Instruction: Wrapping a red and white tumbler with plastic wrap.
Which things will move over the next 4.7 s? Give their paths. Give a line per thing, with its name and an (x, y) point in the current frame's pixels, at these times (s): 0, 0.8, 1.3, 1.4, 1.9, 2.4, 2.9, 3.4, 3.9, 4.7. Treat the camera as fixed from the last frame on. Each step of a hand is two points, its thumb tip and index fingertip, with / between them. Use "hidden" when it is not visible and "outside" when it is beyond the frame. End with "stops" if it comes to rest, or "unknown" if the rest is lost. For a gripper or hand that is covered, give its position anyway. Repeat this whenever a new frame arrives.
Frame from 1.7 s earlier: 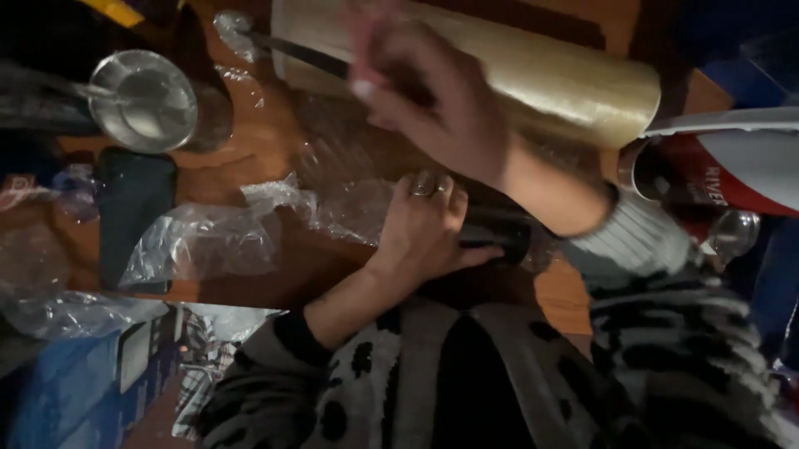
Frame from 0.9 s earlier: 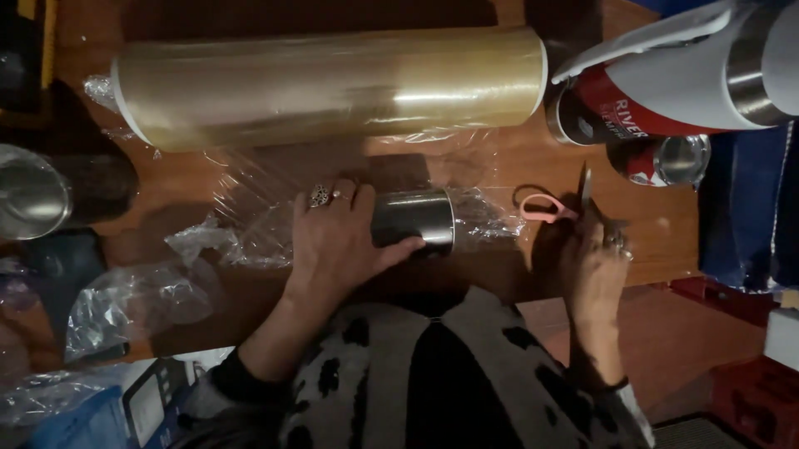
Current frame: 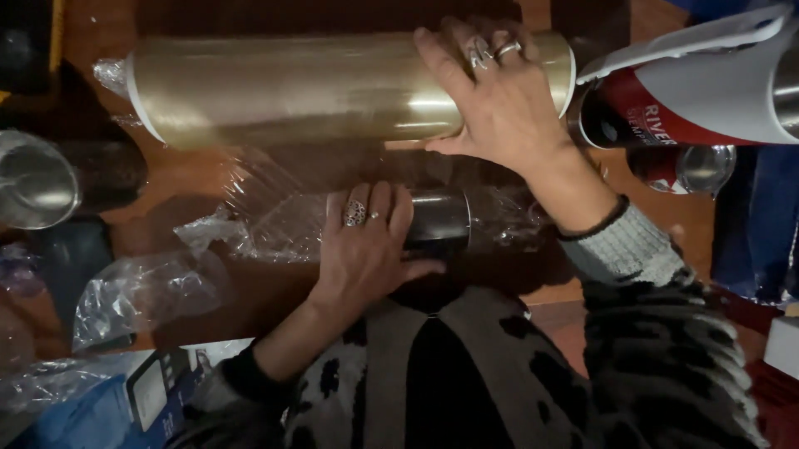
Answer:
large roll of plastic wrap: (350, 90) (352, 80) (356, 70) (358, 72) (368, 88) stops
red, white and black tumbler: (407, 221) (412, 234) (414, 250) (415, 251) (412, 225) (421, 198) (414, 202) (418, 204) (416, 199) (420, 217)
left hand: (433, 258)/(399, 186) (414, 258)/(407, 194) (417, 269)/(409, 211) (418, 270)/(407, 213) (419, 248)/(401, 190) (409, 247)/(412, 167) (406, 230)/(396, 170) (395, 235)/(402, 157) (371, 236)/(400, 163) (419, 252)/(410, 159)
right hand: (431, 149)/(425, 30) (436, 131)/(430, 35) (440, 120)/(455, 27) (439, 119)/(460, 34) (427, 283)/(427, 208) (432, 226)/(430, 159) (417, 230)/(421, 168) (434, 233)/(427, 152) (456, 226)/(424, 151) (424, 263)/(407, 153)

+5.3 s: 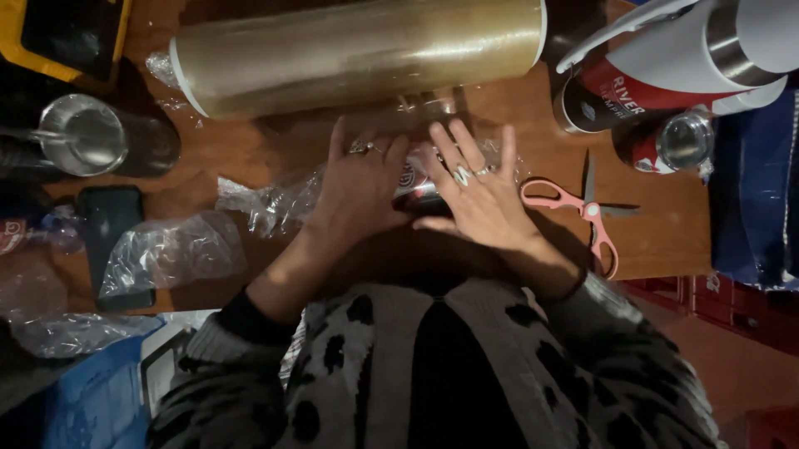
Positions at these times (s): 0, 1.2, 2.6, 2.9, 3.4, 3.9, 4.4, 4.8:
red, white and black tumbler: (415, 178) (454, 130) (419, 137) (393, 137) (395, 157) (385, 161) (431, 160) (429, 172)
left hand: (407, 214)/(405, 137) (435, 203)/(361, 104) (414, 190)/(387, 91) (392, 182)/(368, 96) (388, 192)/(386, 113) (380, 207)/(373, 116) (425, 219)/(405, 115) (425, 226)/(415, 127)
right hand: (420, 230)/(432, 154) (438, 192)/(489, 92) (575, 92)/(585, 95) (646, 43)/(653, 37) (514, 131)/(511, 110) (624, 83)/(634, 82) (510, 200)/(474, 67) (489, 122)/(481, 111)

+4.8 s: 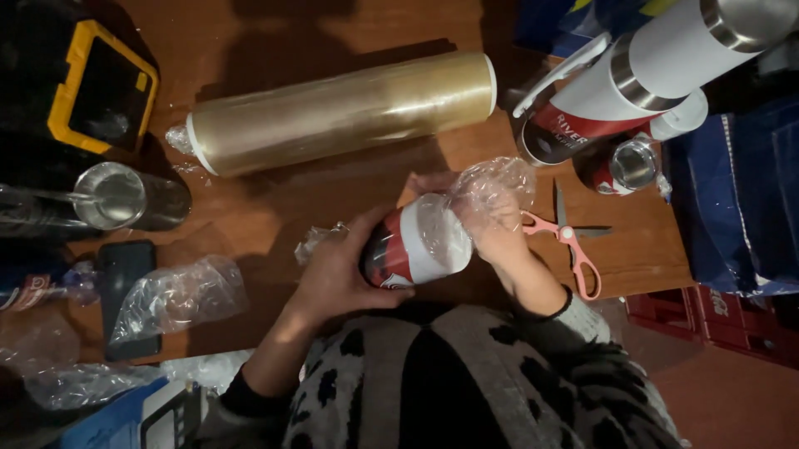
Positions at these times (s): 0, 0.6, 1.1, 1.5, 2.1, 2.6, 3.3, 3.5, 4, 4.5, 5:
red, white and black tumbler: (406, 246) (407, 257) (406, 264) (412, 245) (415, 253) (401, 247) (398, 206) (401, 202) (402, 205) (399, 214) (366, 197)
left hand: (407, 296)/(389, 207) (407, 307)/(393, 216) (403, 310)/(393, 220) (401, 303)/(399, 211) (410, 302)/(401, 209) (377, 244)/(429, 251) (430, 292)/(352, 182) (429, 279)/(352, 184) (408, 258)/(353, 189) (387, 246)/(352, 187) (376, 229)/(364, 187)
right hand: (455, 198)/(446, 189) (453, 202)/(451, 210) (439, 216)/(431, 202) (444, 180)/(433, 174) (442, 196)/(441, 200) (464, 296)/(436, 193) (421, 274)/(426, 168) (409, 267)/(427, 169) (427, 234)/(434, 179) (450, 227)/(425, 181) (414, 238)/(442, 175)

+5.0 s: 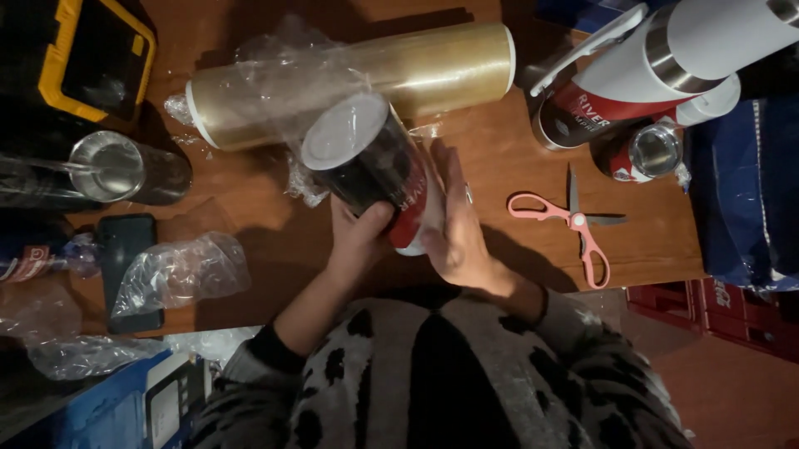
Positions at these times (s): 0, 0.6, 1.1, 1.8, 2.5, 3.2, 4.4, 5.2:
red, white and black tumbler: (377, 172) (397, 191) (414, 205) (407, 195) (409, 205) (421, 219) (431, 208) (423, 213)
left hand: (387, 206)/(375, 161) (430, 240)/(361, 171) (413, 258)/(371, 175) (422, 239)/(391, 153) (434, 267)/(388, 160) (440, 259)/(390, 144) (454, 245)/(396, 142) (435, 230)/(410, 163)
right hand: (425, 218)/(460, 152) (388, 266)/(463, 148) (406, 249)/(457, 151) (401, 243)/(425, 149) (436, 266)/(431, 145) (430, 185)/(361, 137) (467, 213)/(414, 183) (453, 230)/(448, 168)

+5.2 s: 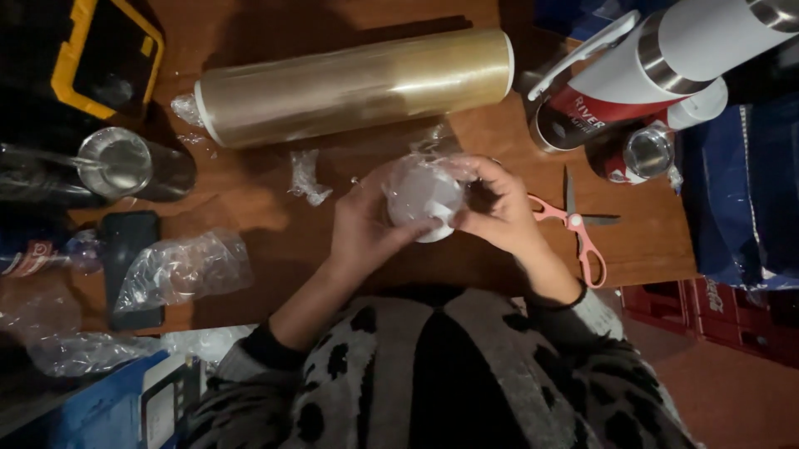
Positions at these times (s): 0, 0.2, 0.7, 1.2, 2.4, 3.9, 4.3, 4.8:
left hand: (437, 226)/(413, 160) (432, 216)/(419, 169) (427, 193)/(427, 171) (418, 183)/(415, 165) (412, 173)/(412, 170) (414, 171)/(395, 182) (416, 174)/(400, 181) (405, 158)/(423, 166)
right hand: (454, 227)/(448, 166) (447, 206)/(446, 173) (456, 178)/(457, 175) (454, 169)/(459, 170) (451, 161)/(453, 163) (444, 177)/(454, 166) (473, 196)/(482, 156) (409, 266)/(413, 175)

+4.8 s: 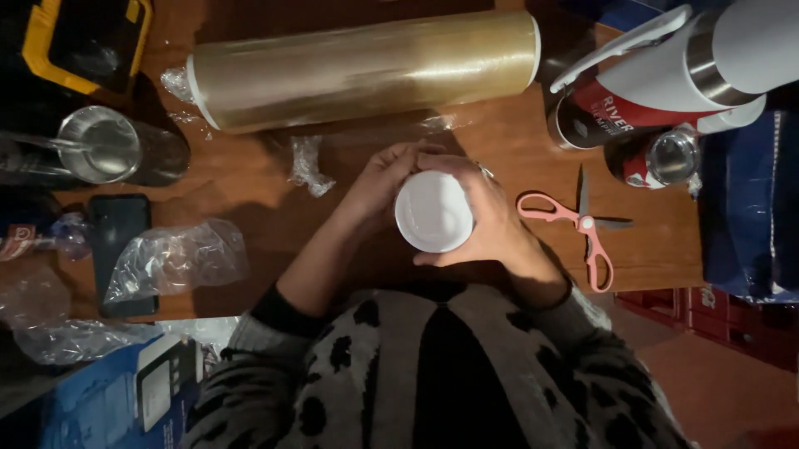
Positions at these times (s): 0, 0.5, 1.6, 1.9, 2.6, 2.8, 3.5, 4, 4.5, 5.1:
red, white and black tumbler: (434, 213) (439, 207) (441, 210) (439, 213) (447, 201) (452, 204) (436, 214) (439, 215) (438, 212) (439, 223)
left hand: (418, 145)/(437, 154) (454, 236)/(442, 154) (445, 259)/(448, 163) (442, 257)/(442, 162) (444, 222)/(437, 170) (447, 225)/(442, 175) (440, 262)/(439, 170) (443, 269)/(418, 128) (443, 263)/(440, 163) (425, 251)/(411, 162)
right hand: (420, 262)/(430, 167) (427, 254)/(452, 155) (464, 276)/(469, 144) (416, 271)/(422, 138) (371, 235)/(333, 199) (361, 261)/(321, 231) (430, 235)/(400, 156) (522, 211)/(461, 131) (500, 223)/(456, 167) (444, 265)/(465, 183)

